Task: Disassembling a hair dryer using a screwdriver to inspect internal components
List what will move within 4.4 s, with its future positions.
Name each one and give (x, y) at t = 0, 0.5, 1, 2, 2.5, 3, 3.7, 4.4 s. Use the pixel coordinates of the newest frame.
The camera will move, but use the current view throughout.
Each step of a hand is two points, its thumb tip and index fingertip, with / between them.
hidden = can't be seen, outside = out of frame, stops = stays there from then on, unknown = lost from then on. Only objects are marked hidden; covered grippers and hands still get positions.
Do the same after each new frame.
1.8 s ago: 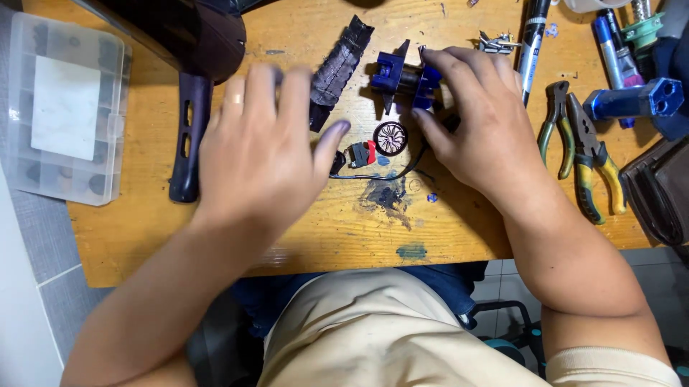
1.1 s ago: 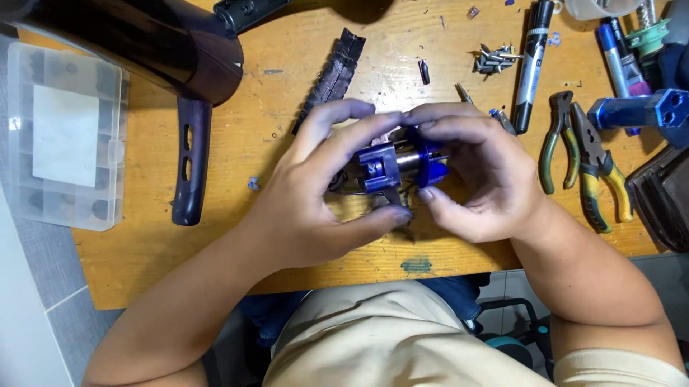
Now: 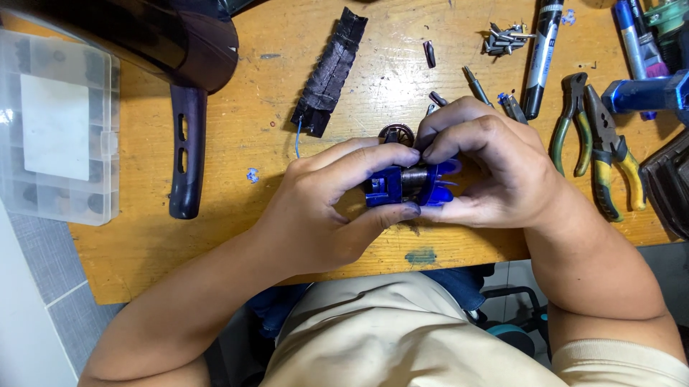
small motor with blue plastic mount: (392, 185) (372, 161) (359, 146) (376, 157) (390, 158) (395, 174) (385, 136) (369, 147)
blue plastic fan impeller: (437, 183) (477, 131) (435, 110) (446, 71) stops
left hand: (415, 206)/(414, 155) (394, 187)/(388, 131) (375, 174)/(372, 120) (390, 181)/(391, 125) (406, 195)/(383, 123) (422, 206)/(403, 141) (386, 172)/(379, 85) (376, 177)/(372, 117)
right hand: (415, 213)/(436, 154) (458, 162)/(490, 90) (415, 152)/(459, 90) (416, 152)/(421, 142) (429, 143)/(429, 139) (423, 140)/(421, 144) (428, 147)/(435, 139) (478, 89)/(474, 76)

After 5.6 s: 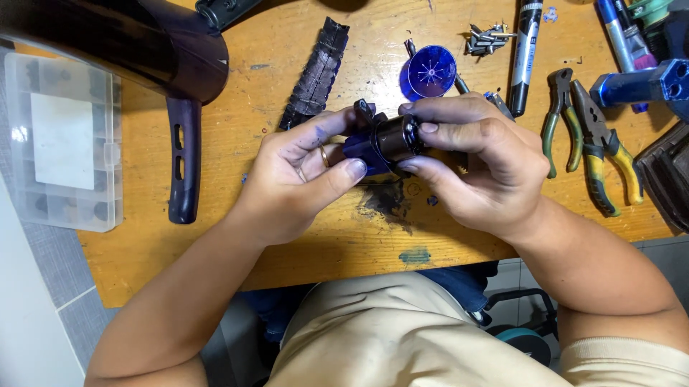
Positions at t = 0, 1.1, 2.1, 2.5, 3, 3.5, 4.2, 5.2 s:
small motor with blue plastic mount: (380, 143) (382, 142) (380, 150) (390, 145) (433, 91) (394, 132) (377, 141) (365, 133)
left hand: (358, 169)/(362, 116) (354, 157)/(332, 103) (350, 165)/(348, 142) (336, 157)/(337, 133) (349, 148)/(350, 133) (380, 175)/(358, 129) (346, 151)/(351, 145) (333, 144)/(331, 138)
right hand: (402, 162)/(429, 139) (407, 161)/(411, 114) (406, 166)/(409, 122) (415, 160)/(420, 112) (449, 124)/(480, 83) (414, 158)/(435, 122) (400, 166)/(408, 130) unknown

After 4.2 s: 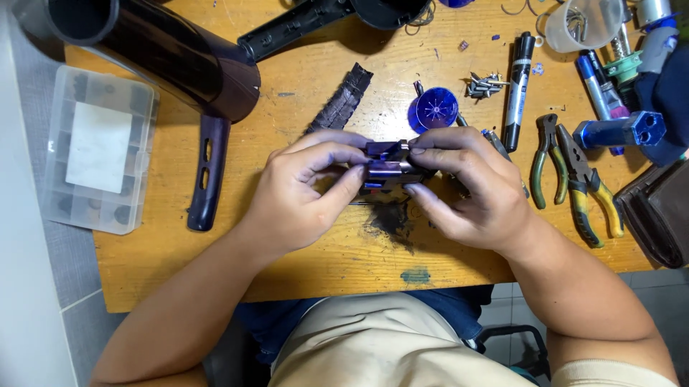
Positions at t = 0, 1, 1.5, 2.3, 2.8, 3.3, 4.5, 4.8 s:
small motor with blue plastic mount: (390, 164) (380, 156) (380, 158) (375, 155) (385, 165) (381, 160) (354, 157) (358, 158)
gray precision screwdriver: (463, 123) (463, 123) (463, 123) (463, 123) (463, 123) hidden (495, 92) (505, 160)
left hand: (362, 172)/(366, 167) (351, 165)/(350, 159) (350, 167)/(348, 164) (349, 165)/(346, 159) (364, 193)/(359, 133) (373, 191)/(370, 137) (368, 182)/(356, 133) (373, 179)/(365, 135)

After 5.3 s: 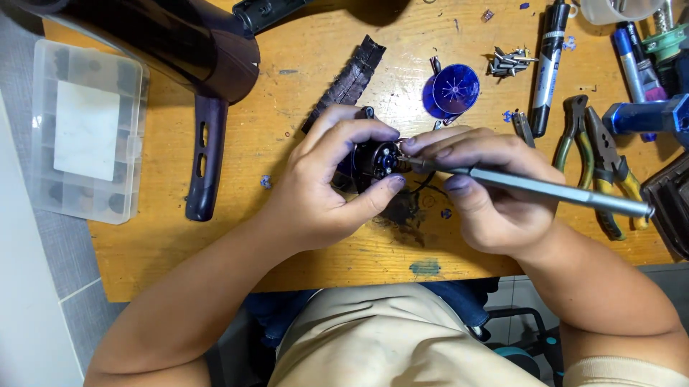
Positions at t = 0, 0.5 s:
right hand: (455, 179)/(442, 158) (441, 181)/(430, 165)

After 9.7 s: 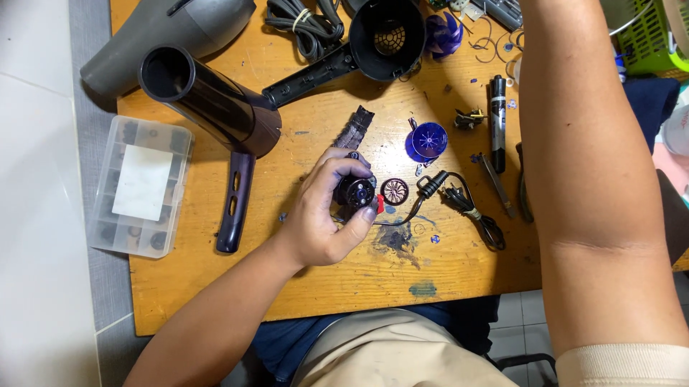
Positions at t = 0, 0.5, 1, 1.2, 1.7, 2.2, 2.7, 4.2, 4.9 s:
small motor with blue plastic mount: (355, 190) (355, 193) (354, 188) (366, 189) (385, 199) (384, 197) (385, 198) (386, 195) (380, 182)
gray precision screwdriver: hidden hidden (631, 45) (504, 200) (492, 207) (488, 205) (490, 208) (501, 203) (463, 211)
left hand: (366, 209)/(364, 176) (369, 212)/(366, 176) (365, 205)/(361, 170) (381, 208)/(374, 171) (399, 216)/(395, 180) (397, 213)/(392, 176) (398, 214)/(393, 177) (399, 211)/(387, 175) (351, 177)/(368, 163)

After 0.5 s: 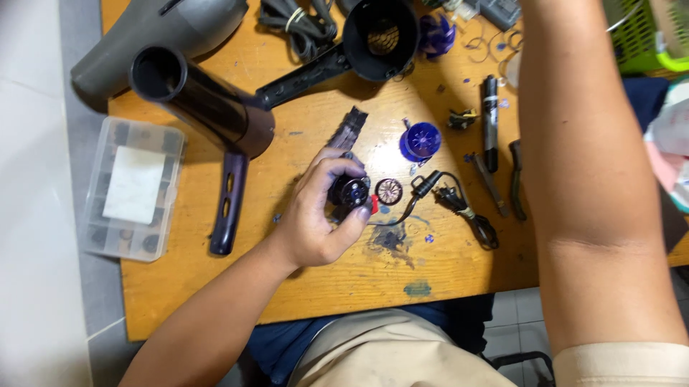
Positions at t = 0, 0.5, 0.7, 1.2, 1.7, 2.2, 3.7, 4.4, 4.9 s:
small motor with blue plastic mount: (350, 190) (349, 185) (361, 186) (380, 196) (379, 194) (379, 195) (381, 192) (375, 179) (388, 181)
gray precision screwdriver: hidden (619, 42) (497, 195) (485, 203) (481, 200) (483, 203) (494, 198) (456, 207) (459, 206)
left hand: (364, 209)/(360, 173) (360, 202)/(355, 167) (376, 205)/(368, 168) (394, 213)/(389, 177) (392, 210)/(386, 173) (393, 211)/(387, 173) (394, 207)/(382, 172) (346, 175)/(363, 161) (368, 191)/(380, 170)

